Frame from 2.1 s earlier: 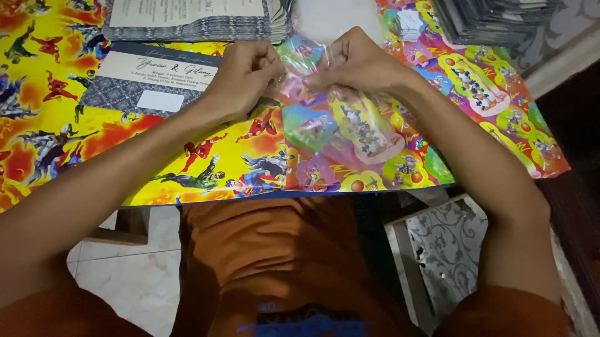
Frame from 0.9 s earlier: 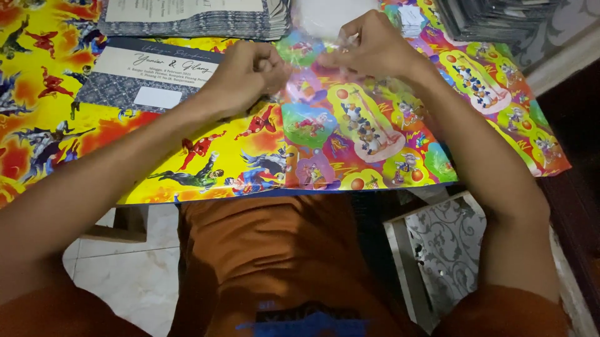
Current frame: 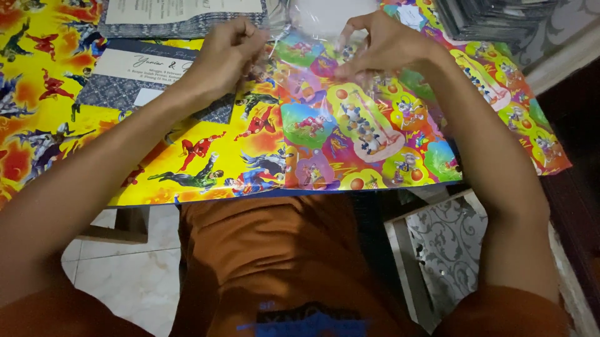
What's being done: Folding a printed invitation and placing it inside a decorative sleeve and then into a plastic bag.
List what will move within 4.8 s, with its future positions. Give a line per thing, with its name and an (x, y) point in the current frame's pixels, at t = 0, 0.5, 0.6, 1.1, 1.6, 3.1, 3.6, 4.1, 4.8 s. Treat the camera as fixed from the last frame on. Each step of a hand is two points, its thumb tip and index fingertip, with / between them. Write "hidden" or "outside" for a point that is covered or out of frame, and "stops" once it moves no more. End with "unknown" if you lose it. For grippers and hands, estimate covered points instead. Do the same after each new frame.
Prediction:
clear plastic bag: (314, 67) (319, 69) (321, 69) (337, 72) (342, 56) (300, 32) (287, 34) (303, 24) (302, 25)
left hand: (266, 35)/(261, 51) (267, 70)/(269, 57) (264, 74)/(273, 54) (266, 77)/(268, 31) (263, 56)/outside (251, 7)/(247, 2) outside (265, 34)/(257, 15) (275, 57)/(261, 46)
right hand: (335, 76)/(343, 51) (339, 76)/(346, 49) (343, 77)/(348, 41) (360, 65)/(359, 41) (377, 33)/(382, 34) outside/(400, 14) (317, 38)/(315, 15) (336, 45)/outside (342, 58)/(344, 33)

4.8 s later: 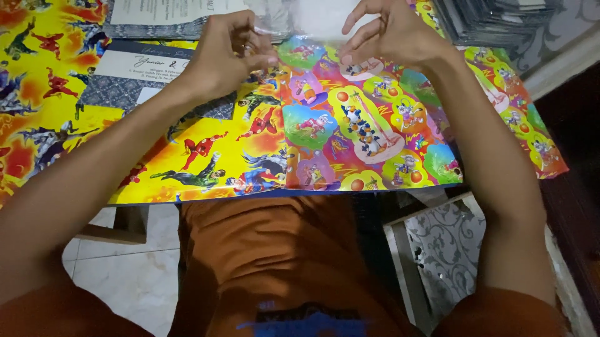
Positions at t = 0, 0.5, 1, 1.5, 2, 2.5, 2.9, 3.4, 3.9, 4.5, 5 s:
clear plastic bag: (305, 28) (311, 34) (314, 39) (319, 47) (318, 50) (322, 58) (322, 60) (323, 59) stops
left hand: (277, 59)/(264, 48) (279, 69)/(262, 56) (280, 74)/(270, 62) (293, 83)/(282, 77) (287, 79)/(284, 79) (294, 99)/(288, 88) (297, 114)/(286, 97) (299, 112)/(290, 100) (299, 101)/(289, 100) (276, 52)/(270, 56) (281, 59)/(278, 54)
right hand: (343, 61)/(346, 37) (355, 62)/(356, 40) (350, 56)/(357, 53) (363, 69)/(362, 59) (364, 70)/(362, 60) (370, 94)/(360, 80) (376, 99)/(358, 80) (381, 97)/(359, 81) (381, 76)/(377, 64) (422, 1)/(431, 0) (410, 10)/outside

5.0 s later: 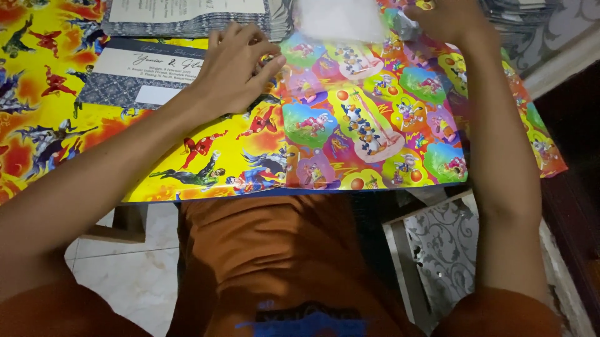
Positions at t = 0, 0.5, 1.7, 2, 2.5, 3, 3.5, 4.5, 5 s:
navy and cream invitation card: (157, 76) (159, 77) (181, 78) (222, 70) (255, 73) (264, 75) (269, 89) (292, 40) (289, 27)
left hand: (281, 58)/(278, 52) (218, 50)/(229, 46) (218, 21)/(215, 34) (227, 5)/(202, 21) (237, 0)/outside (246, 13)/(247, 44) (265, 32)/(275, 62) outside (294, 103)/outside

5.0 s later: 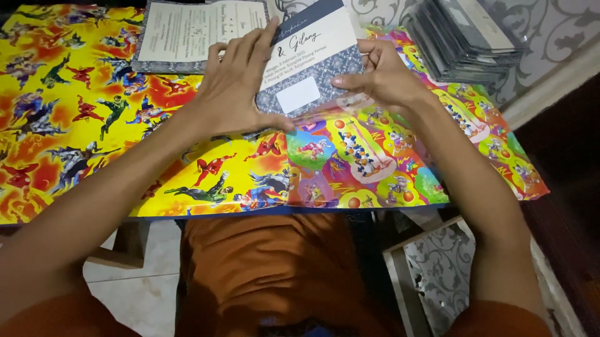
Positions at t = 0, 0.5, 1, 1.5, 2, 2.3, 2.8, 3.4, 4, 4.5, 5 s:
navy and cream invitation card: (295, 68) (287, 66) (287, 70) (288, 74) (292, 70) (294, 73) (308, 60) (302, 79) (343, 60) (385, 90) (384, 101)
clear plastic bag: (328, 105) (328, 105) (328, 105) (328, 105) (328, 105) (328, 105) (328, 105) (328, 105) (328, 105) (328, 105) (317, 91)
left hand: (298, 130)/(275, 22) (286, 108)/(281, 21) (278, 115)/(299, 34) (271, 91)/(302, 35) (263, 67)/(298, 33) (267, 87)/(294, 37) (241, 44)/(214, 2) (250, 33)/(258, 26) (258, 49)/(274, 45) (318, 123)/(317, 106) (314, 125)/(318, 111)
right hand: (331, 83)/(340, 71) (327, 83)/(332, 42) (346, 45)/(341, 27) (353, 72)/(353, 40) (288, 134)/(310, 48) (309, 111)/(317, 47) (308, 105)/(344, 29) (289, 124)/(312, 42) (339, 122)/(346, 32) (395, 147)/(362, 58) (401, 153)/(360, 84)

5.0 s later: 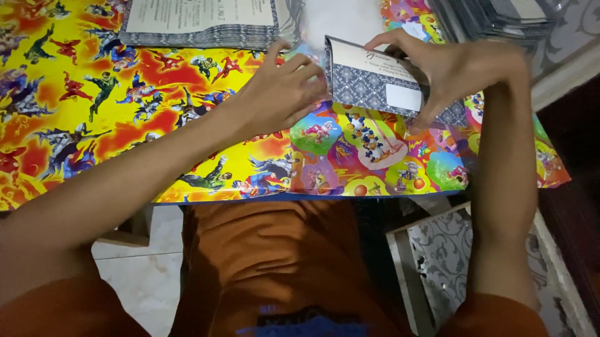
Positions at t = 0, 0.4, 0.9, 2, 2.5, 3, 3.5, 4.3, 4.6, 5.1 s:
navy and cream invitation card: (398, 79) (400, 63) (375, 95) (395, 110) (378, 132) (374, 135) (373, 135) (367, 133) (360, 130) (355, 131)
clear plastic bag: (323, 67) (334, 72) hidden (335, 58) (338, 64) (338, 66) (336, 63) stops
left hand: (319, 105)/(323, 89) (317, 98)/(308, 94) (308, 96)/(300, 95) (308, 88)/(305, 91) (308, 86)/(301, 92) (310, 83)/(306, 84) (311, 87)/(307, 87) (312, 89)/(308, 87) (311, 88)/(309, 86) (300, 88)/(303, 87)
right hand: (415, 137)/(372, 58) (409, 125)/(372, 32) (365, 103)/(351, 60) (364, 78)/(352, 79) (364, 95)/(351, 93) (368, 95)/(356, 95) (384, 93)/(373, 92) (376, 96)/(390, 103) (376, 94)/(377, 103) (377, 96)/(378, 105)

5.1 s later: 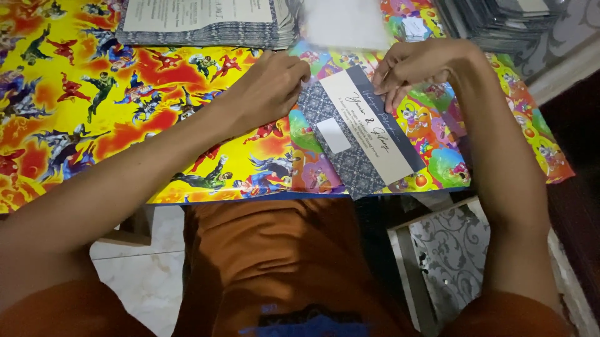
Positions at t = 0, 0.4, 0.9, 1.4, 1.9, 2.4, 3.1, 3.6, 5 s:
navy and cream invitation card: (355, 127) (349, 123) (348, 122) (347, 118) (346, 114) (334, 100) (332, 95) (331, 90) (327, 84)
clear plastic bag: (334, 57) (332, 58) (330, 55) (328, 55) (329, 55) (326, 53) (325, 51) (324, 49) (322, 47)
left hand: (299, 84)/(302, 84) (298, 83)/(302, 86) (287, 61)/(275, 78) (293, 71)/(292, 70) (292, 77)/(284, 55) (294, 78)/(279, 51) (292, 72)/(279, 46) (293, 74)/(283, 55) (293, 71)/(284, 51)
right hand: (377, 91)/(378, 100) (375, 87)/(372, 94) (372, 107)/(383, 95) (374, 103)/(382, 74) (374, 96)/(381, 77) (367, 86)/(383, 62) (373, 97)/(378, 64) (359, 92)/(375, 57) (349, 143)/(349, 104)

